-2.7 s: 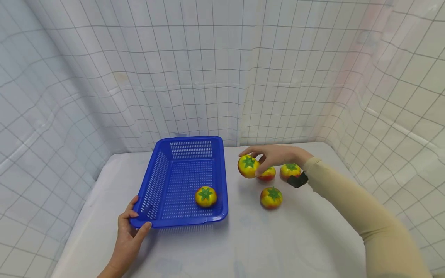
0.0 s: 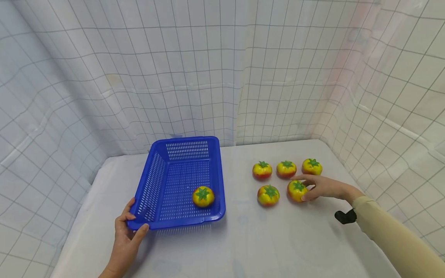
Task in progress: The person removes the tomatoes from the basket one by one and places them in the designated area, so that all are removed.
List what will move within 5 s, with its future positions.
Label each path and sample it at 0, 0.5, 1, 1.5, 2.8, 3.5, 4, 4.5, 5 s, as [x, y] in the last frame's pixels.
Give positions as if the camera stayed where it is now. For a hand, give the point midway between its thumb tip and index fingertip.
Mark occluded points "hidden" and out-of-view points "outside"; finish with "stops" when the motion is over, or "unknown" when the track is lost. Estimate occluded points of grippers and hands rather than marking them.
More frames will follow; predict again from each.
right hand: [291, 189] [290, 189] [290, 189] [292, 190] [274, 162] [246, 162] [232, 165] [214, 169] [193, 173]

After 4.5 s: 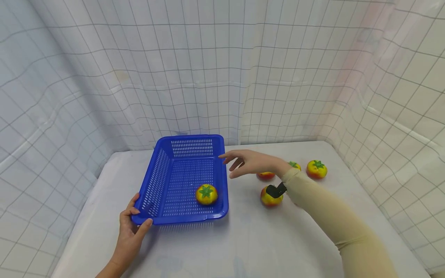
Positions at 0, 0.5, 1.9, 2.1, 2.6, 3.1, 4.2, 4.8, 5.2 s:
yellow-red tomato with green top: [207, 195] [207, 195] [207, 195] [207, 194] [206, 195] [206, 195] [198, 185] [200, 179] [207, 173]
right hand: [218, 167] [197, 170] [197, 192] [197, 193] [198, 195] [198, 196] [191, 186] [192, 179] [200, 172]

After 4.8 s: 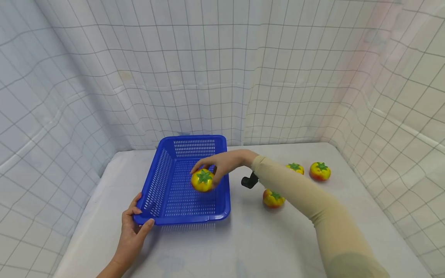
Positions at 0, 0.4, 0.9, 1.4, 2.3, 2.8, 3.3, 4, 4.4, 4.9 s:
yellow-red tomato with green top: [202, 180] [210, 174] [222, 172] [233, 171] [257, 171] [272, 170] [289, 171] [311, 175] [323, 181] [332, 186]
right hand: [195, 180] [203, 173] [215, 171] [226, 170] [249, 170] [265, 169] [282, 170] [305, 174] [318, 178] [328, 185]

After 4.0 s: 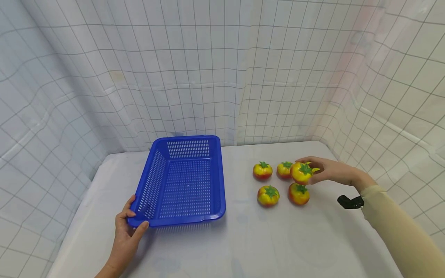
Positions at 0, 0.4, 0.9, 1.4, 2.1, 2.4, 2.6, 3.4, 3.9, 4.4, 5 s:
yellow-red tomato with green top: [301, 172] [313, 178] [322, 183] [326, 187] [324, 190] stops
right hand: [295, 171] [308, 175] [318, 182] [320, 185] [318, 189] stops

